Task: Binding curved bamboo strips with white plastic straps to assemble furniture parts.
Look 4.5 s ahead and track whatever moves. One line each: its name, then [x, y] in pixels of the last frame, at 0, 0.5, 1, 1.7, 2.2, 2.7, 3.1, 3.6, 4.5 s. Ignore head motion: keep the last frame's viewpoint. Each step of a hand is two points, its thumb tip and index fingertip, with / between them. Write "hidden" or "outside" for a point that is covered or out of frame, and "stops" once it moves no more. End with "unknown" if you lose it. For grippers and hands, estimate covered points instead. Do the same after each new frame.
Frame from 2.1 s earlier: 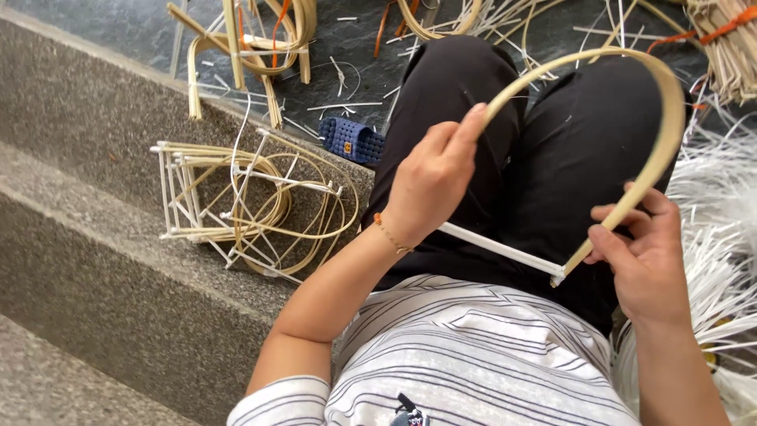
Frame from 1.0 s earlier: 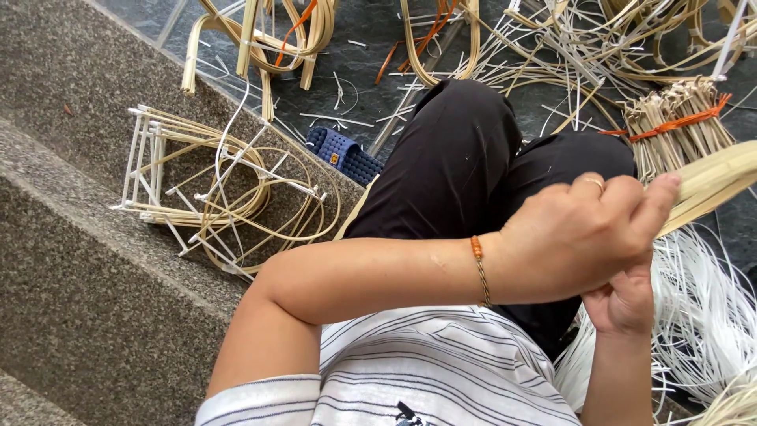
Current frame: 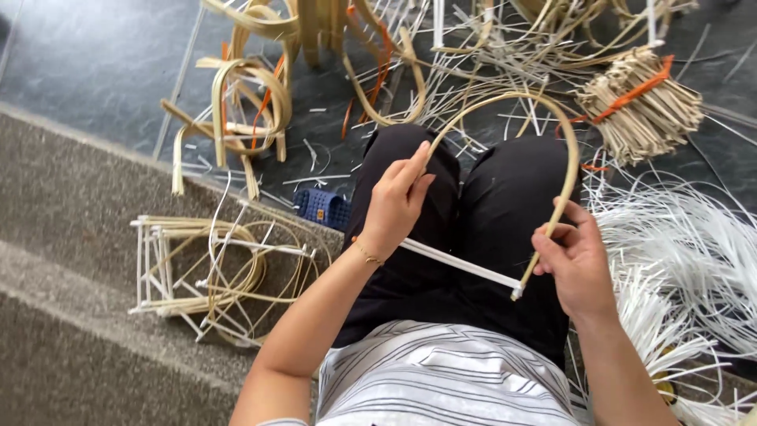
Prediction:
curved bamboo frame with white crossbars: [520, 96] [520, 96] [513, 98] [497, 187] [485, 219] [491, 209] [483, 212] stops
left hand: [431, 177]/[428, 143] [431, 174]/[427, 145] [430, 173]/[425, 146] [421, 200]/[431, 179] [422, 218]/[426, 192] [448, 217]/[459, 191] [435, 207]/[447, 180] [436, 209]/[450, 183] [457, 227]/[467, 201]
right hand: [539, 238]/[557, 203] [537, 232]/[550, 199] [535, 227]/[548, 192] [537, 231]/[548, 222] [524, 240]/[539, 222] [624, 229]/[638, 218] [624, 310]/[630, 311] [675, 258]/[671, 258] [550, 180]/[553, 172]

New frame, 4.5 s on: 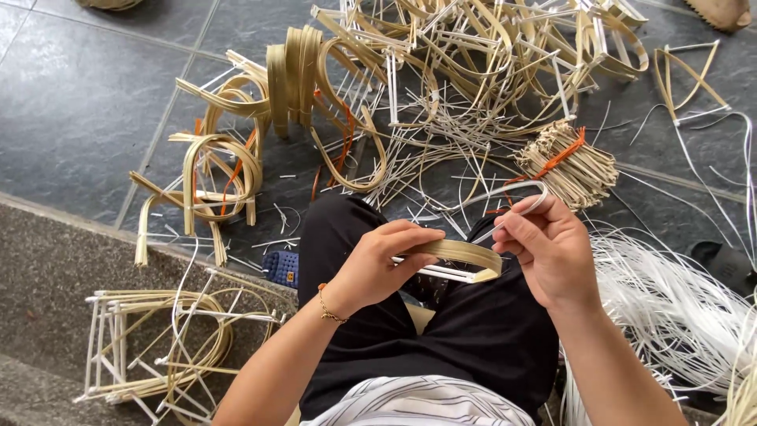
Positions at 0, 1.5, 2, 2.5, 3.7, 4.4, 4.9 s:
curved bamboo frame with white crossbars: [455, 252] [459, 262] [470, 274] [457, 265] [455, 268] [464, 276] [458, 271]
white plastic strap: [520, 187] [545, 296] [450, 228] [442, 324] [462, 246] [511, 226] [477, 337]
left hand: [433, 261]/[442, 236] [438, 271]/[456, 247] [449, 286]/[462, 258] [450, 277]/[459, 257] [449, 281]/[454, 261] [450, 291]/[466, 266] [452, 286]/[459, 263]
right hand: [515, 217]/[518, 210] [455, 291]/[461, 286] [456, 251]/[460, 267] [452, 304]/[452, 301] [465, 293]/[458, 293] [526, 182]/[524, 193] [463, 307]/[466, 303]

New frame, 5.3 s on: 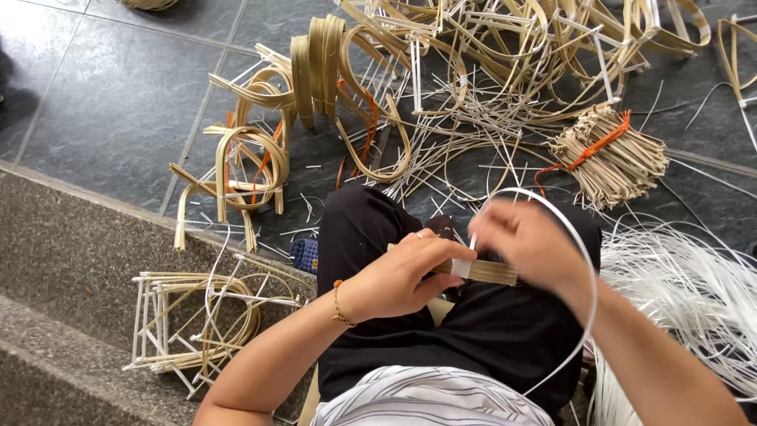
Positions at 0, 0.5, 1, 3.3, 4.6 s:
curved bamboo frame with white crossbars: [468, 270] [467, 259] [479, 262] [460, 240] [448, 253]
white plastic strap: [580, 248] [462, 262] [401, 212] hidden [517, 209]
left hand: [456, 287]/[471, 261] [460, 270]/[467, 249] [457, 280]/[476, 244] [435, 237]/[450, 243] [415, 251]/[428, 261]
right hand: [485, 219]/[483, 227] [465, 293]/[463, 292] [472, 230]/[476, 246] unknown

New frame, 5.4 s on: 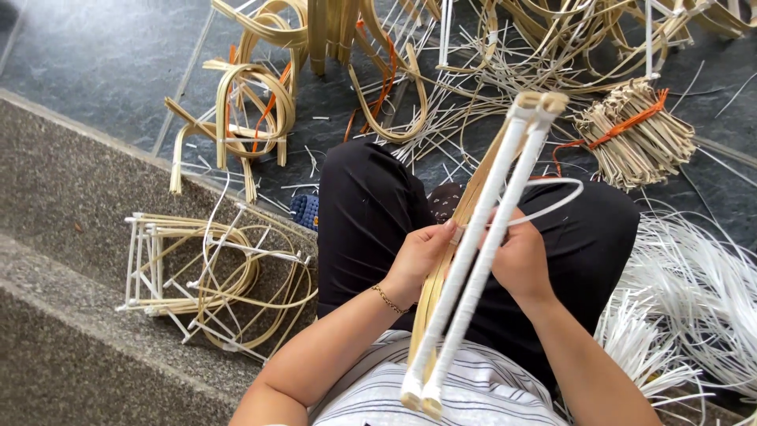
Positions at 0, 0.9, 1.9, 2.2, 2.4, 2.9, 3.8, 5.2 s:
curved bamboo frame with white crossbars: [473, 243] [465, 245] [470, 243] [476, 243] [447, 252] [468, 254] [427, 253] [413, 211]
white plastic strap: [568, 192] [543, 184] [540, 190] [463, 208] [526, 207] [461, 239] [552, 205] [538, 219]
left hand: [451, 222]/[467, 238] [453, 220]/[468, 240] [456, 221]/[468, 245] [454, 223]/[464, 247] [451, 227]/[465, 244] [451, 229]/[463, 251] [450, 241]/[465, 253] [433, 224]/[440, 242]
right hand: [474, 231]/[480, 226] [483, 218]/[491, 213] [483, 227]/[486, 211] [485, 229]/[490, 218] [483, 237]/[487, 218] [483, 232]/[484, 219] [477, 237]/[471, 245] [442, 289]/[439, 274]

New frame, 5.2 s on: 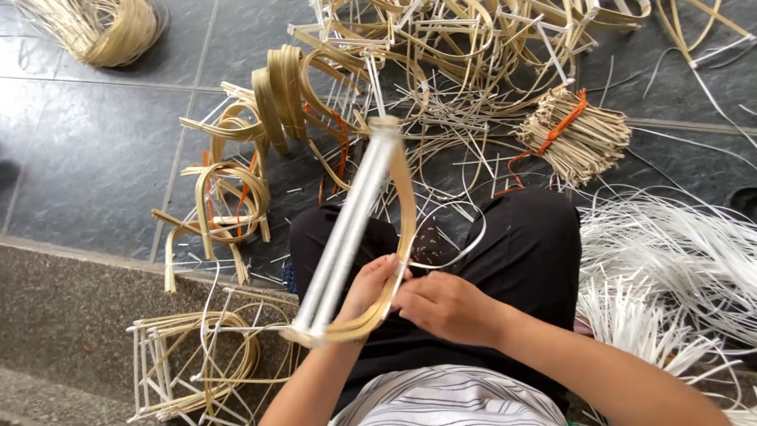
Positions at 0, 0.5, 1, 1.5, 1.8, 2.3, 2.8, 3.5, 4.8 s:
curved bamboo frame with white crossbars: [373, 248] [378, 245] [392, 256] [385, 260] [399, 261] [387, 246] [396, 245] [416, 266] [414, 238]
white plastic strap: [473, 231] [478, 230] [486, 239] [482, 316] [482, 277] [431, 251] [422, 249] [479, 287] [471, 302]
left hand: [394, 256]/[404, 271] [402, 256]/[410, 263] [411, 265]/[419, 274] [404, 254]/[414, 262] [410, 258]/[420, 264] [398, 252]/[407, 259] [406, 252]/[414, 254] [417, 250]/[429, 254] [417, 232]/[439, 232]
right hand: [406, 317]/[399, 303] [401, 309]/[393, 297] [408, 321]/[403, 313] [479, 237]/[473, 217] [451, 238]/[438, 239] [446, 283]/[442, 249] [415, 283]/[421, 263] [443, 297]/[435, 296] [568, 407]/[582, 384]

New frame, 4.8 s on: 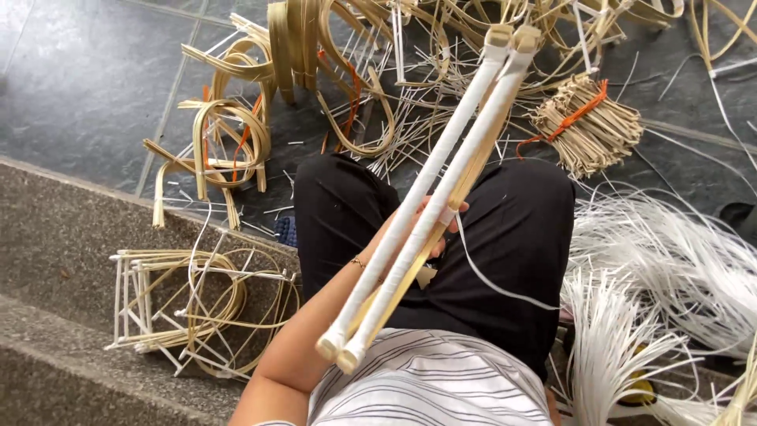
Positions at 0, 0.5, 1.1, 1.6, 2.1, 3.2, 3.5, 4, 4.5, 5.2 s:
curved bamboo frame with white crossbars: [435, 207] [397, 208] [385, 240] [451, 284] [382, 222] [456, 193] [422, 166] [422, 212] [414, 218] [406, 220]
white plastic strap: [485, 279] [482, 308] [484, 304] [499, 305] [483, 317] [492, 311] [597, 158] [507, 150] [446, 284] [474, 255]
green-handled scissors: hidden [569, 359] [524, 325] [520, 333] [587, 354] hidden hidden hidden hidden hidden
left hand: [440, 201]/[461, 205] [442, 226]/[460, 224] [457, 264]/[477, 239] [461, 256]/[473, 252] [444, 240]/[447, 241] [437, 232]/[431, 222] [371, 207]/[371, 201] [394, 227]/[399, 205] [404, 232]/[398, 209] [395, 231]/[402, 209]
right hand: [544, 394]/[560, 375] [589, 364]/[555, 343] [544, 335]/[508, 331] [516, 352]/[508, 333] [561, 368]/[575, 353] [481, 262]/[467, 257] [582, 176]/[568, 169] [477, 173]/[468, 167] [421, 248]/[425, 249] [410, 234]/[411, 228]

